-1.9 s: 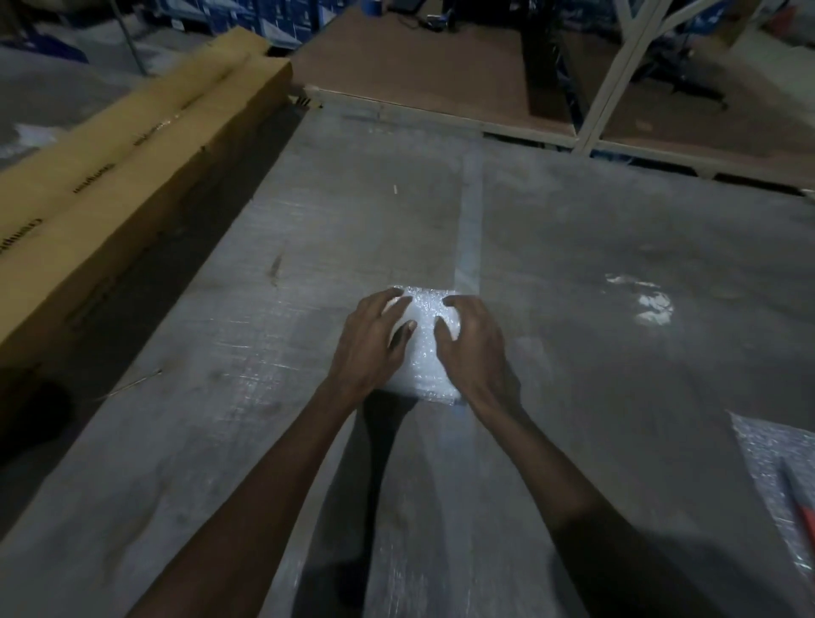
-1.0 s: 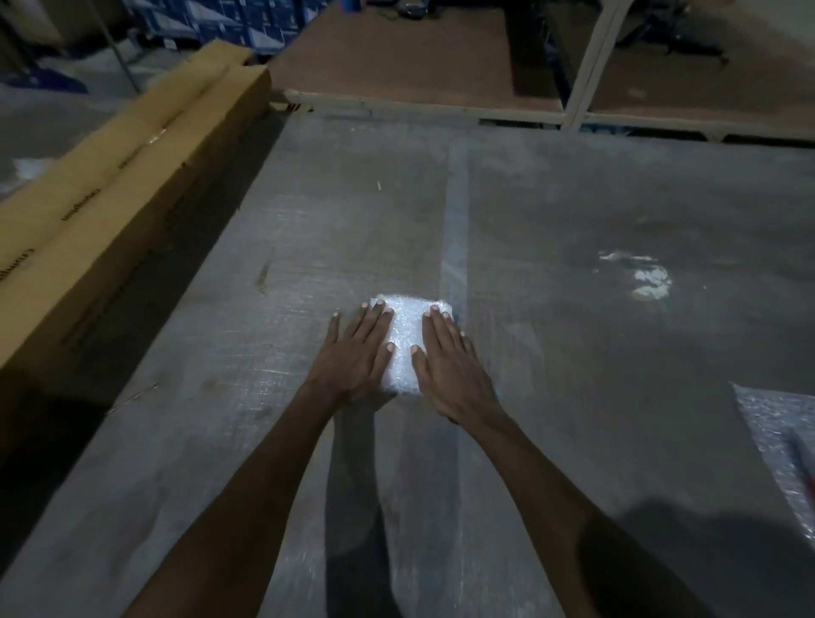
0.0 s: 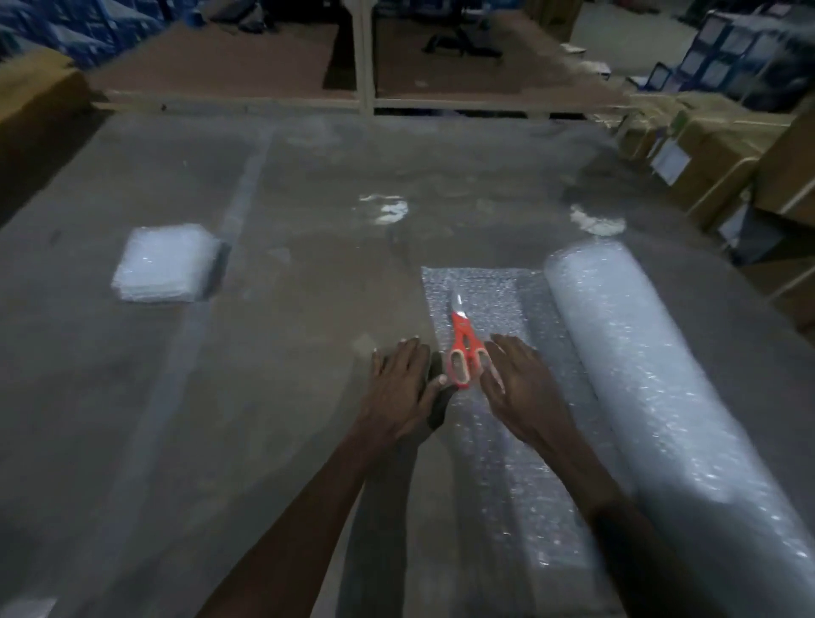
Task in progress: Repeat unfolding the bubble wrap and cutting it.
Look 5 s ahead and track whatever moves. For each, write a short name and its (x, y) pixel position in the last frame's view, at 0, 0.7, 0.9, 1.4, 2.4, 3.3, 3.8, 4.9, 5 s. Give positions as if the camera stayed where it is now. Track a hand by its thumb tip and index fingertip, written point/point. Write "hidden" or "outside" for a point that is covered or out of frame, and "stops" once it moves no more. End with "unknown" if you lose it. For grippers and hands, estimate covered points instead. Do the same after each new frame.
orange-handled scissors: (465, 340) (460, 332) (445, 334) (373, 328) (375, 343) (375, 343) (364, 338) (561, 520) (574, 570)
roll of bubble wrap: (669, 401) (690, 413) (674, 415) (610, 409) (657, 405) stops
left hand: (439, 374)/(426, 349) (528, 396)/(500, 345) (508, 399)/(481, 343) (417, 402)/(404, 340) (491, 412)/(464, 357) (390, 392)/(361, 348) (347, 401)/(317, 366) (474, 494)/(440, 427) (483, 500)/(445, 433)
right hand: (486, 367)/(490, 351) (607, 387)/(638, 310) (594, 386)/(623, 310) (536, 386)/(559, 318) (621, 359)/(639, 319) (455, 356)/(473, 319) (355, 360)/(376, 348) (540, 533)/(539, 538) (553, 584)/(551, 589)

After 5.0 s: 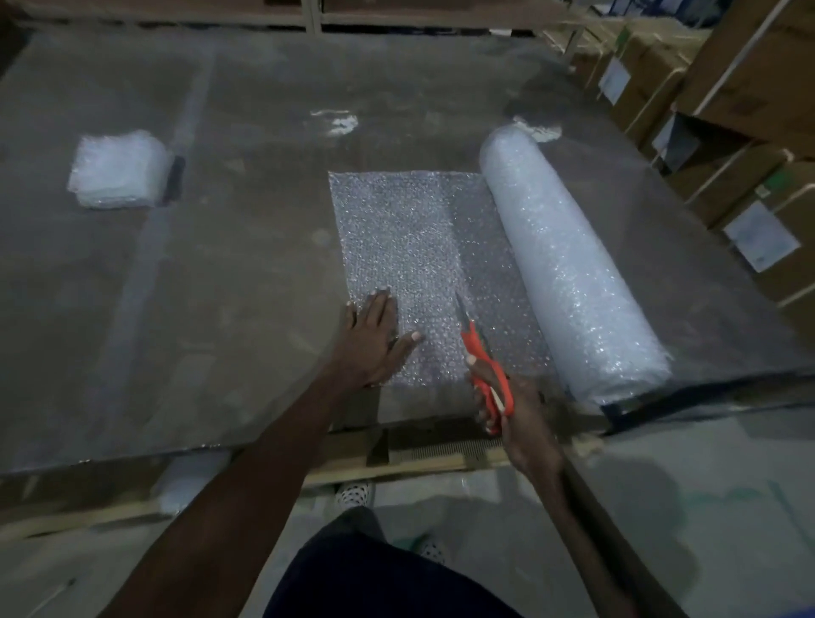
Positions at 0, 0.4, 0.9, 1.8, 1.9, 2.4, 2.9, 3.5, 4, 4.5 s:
orange-handled scissors: (479, 354) (495, 435) (499, 448) (485, 435) (487, 435) (483, 422) (479, 406) (476, 394) (473, 389) (471, 380)
right hand: (461, 361)/(466, 378) (486, 445)/(484, 474) (489, 459)/(491, 494) (471, 449)/(473, 466) (470, 447)/(474, 461) (466, 431)/(478, 451) (464, 413)/(466, 432) (459, 402)/(462, 418) (458, 396)/(462, 414) (457, 387)/(459, 406)

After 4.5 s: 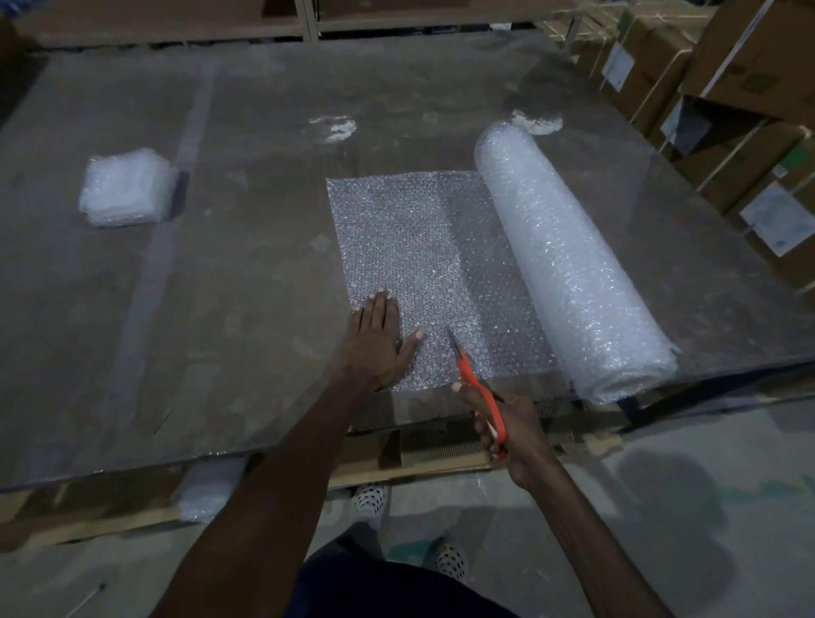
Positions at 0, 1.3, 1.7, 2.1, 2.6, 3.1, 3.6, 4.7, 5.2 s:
orange-handled scissors: (471, 380) (460, 357) (457, 347) (453, 337) (454, 332) (443, 315) (440, 310) (436, 294) (434, 287)
left hand: (419, 330)/(389, 297) (417, 332)/(388, 298) (417, 332)/(388, 298) (417, 331)/(388, 299) (416, 328)/(386, 294) (401, 274)/(378, 247) stops
right hand: (456, 388)/(461, 406) (444, 362)/(455, 385) (440, 353)/(454, 375) (437, 342)/(449, 365) (437, 338)/(450, 361) (427, 322)/(438, 341) (422, 316)/(436, 336) (419, 295)/(427, 318) (415, 286)/(428, 312)

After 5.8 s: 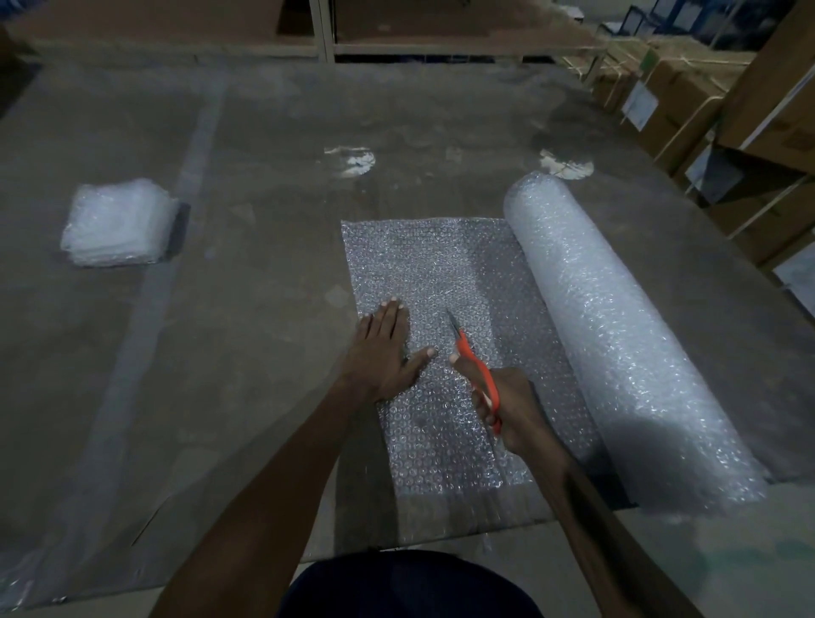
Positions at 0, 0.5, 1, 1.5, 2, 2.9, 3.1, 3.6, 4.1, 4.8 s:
orange-handled scissors: (471, 359) (467, 350) (465, 344) (462, 334) (458, 321) (453, 306) (452, 306) (449, 295) (447, 288) (444, 279)
left hand: (429, 347)/(401, 305) (430, 346)/(401, 305) (416, 308)/(392, 279) (416, 298)/(394, 264) (416, 297)/(394, 262) (417, 296)/(393, 263) (417, 297)/(394, 264) (417, 296)/(392, 259) (409, 265)/(389, 239) (408, 264)/(389, 239)
right hand: (450, 359)/(465, 386) (450, 350)/(462, 377) (448, 347)/(460, 374) (444, 340)/(454, 363) (440, 328)/(451, 349) (437, 307)/(443, 332) (434, 308)/(443, 331) (433, 298)/(446, 319) (432, 286)/(439, 316) (428, 281)/(437, 306)

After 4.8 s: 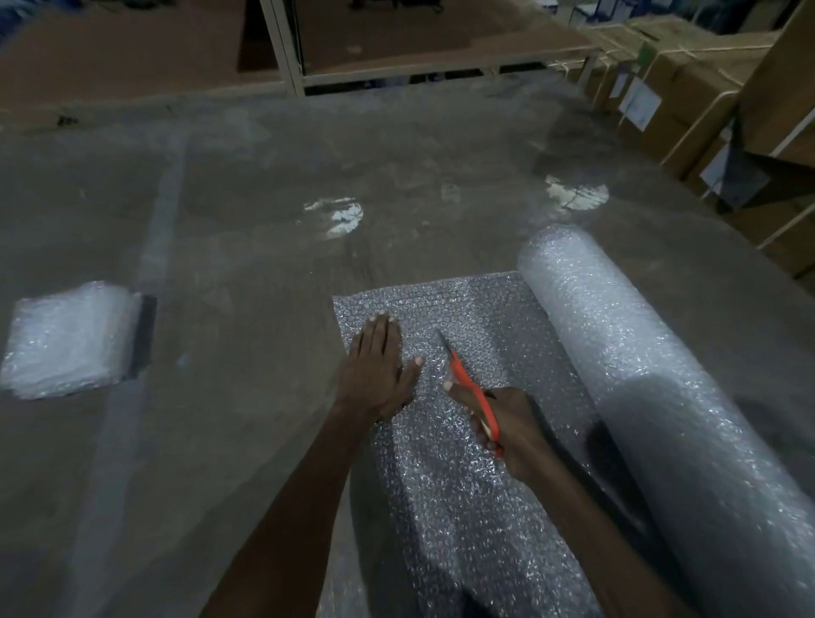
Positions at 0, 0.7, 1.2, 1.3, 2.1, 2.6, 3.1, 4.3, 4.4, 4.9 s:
orange-handled scissors: (465, 380) (459, 365) (454, 358) (454, 356) (448, 346) (445, 339) (442, 333) (439, 325) stops
left hand: (418, 355)/(391, 318) (417, 355)/(390, 317) (416, 353)/(391, 318) (411, 347)/(389, 318) (408, 332)/(388, 298) stops
right hand: (447, 388)/(459, 412) (442, 371)/(455, 398) (437, 361)/(448, 388) (437, 360)/(450, 387) (431, 351)/(441, 373) (429, 345)/(443, 367) (426, 340)/(441, 363) (423, 330)/(432, 354) stops

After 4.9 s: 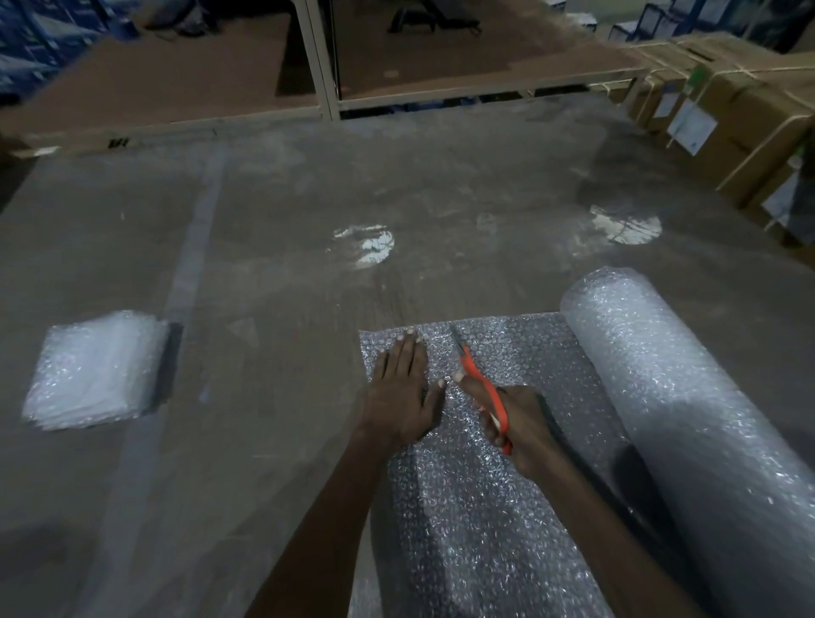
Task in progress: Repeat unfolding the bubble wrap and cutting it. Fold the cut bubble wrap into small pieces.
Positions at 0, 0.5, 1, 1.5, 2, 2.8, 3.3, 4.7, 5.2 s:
orange-handled scissors: (475, 373) (472, 367) (469, 362) (472, 403) (514, 425) (514, 440) stops
cut strip of bubble wrap: hidden hidden (448, 479) (447, 501) (483, 581) (359, 586) outside outside (258, 581)
left hand: (439, 378)/(418, 338) (440, 378)/(419, 337) (440, 378)/(418, 338) (423, 373)/(411, 338) (447, 514)/(421, 456) (344, 570)/(326, 496) outside/(282, 577) outside (242, 523)/(242, 516)
right hand: (458, 381)/(468, 406) (453, 370)/(466, 400) (451, 367)/(464, 393) (475, 418)/(472, 409) (515, 453)/(534, 455) (361, 574)/(377, 517) (311, 617)/(342, 530) outside (334, 512)/(331, 515)

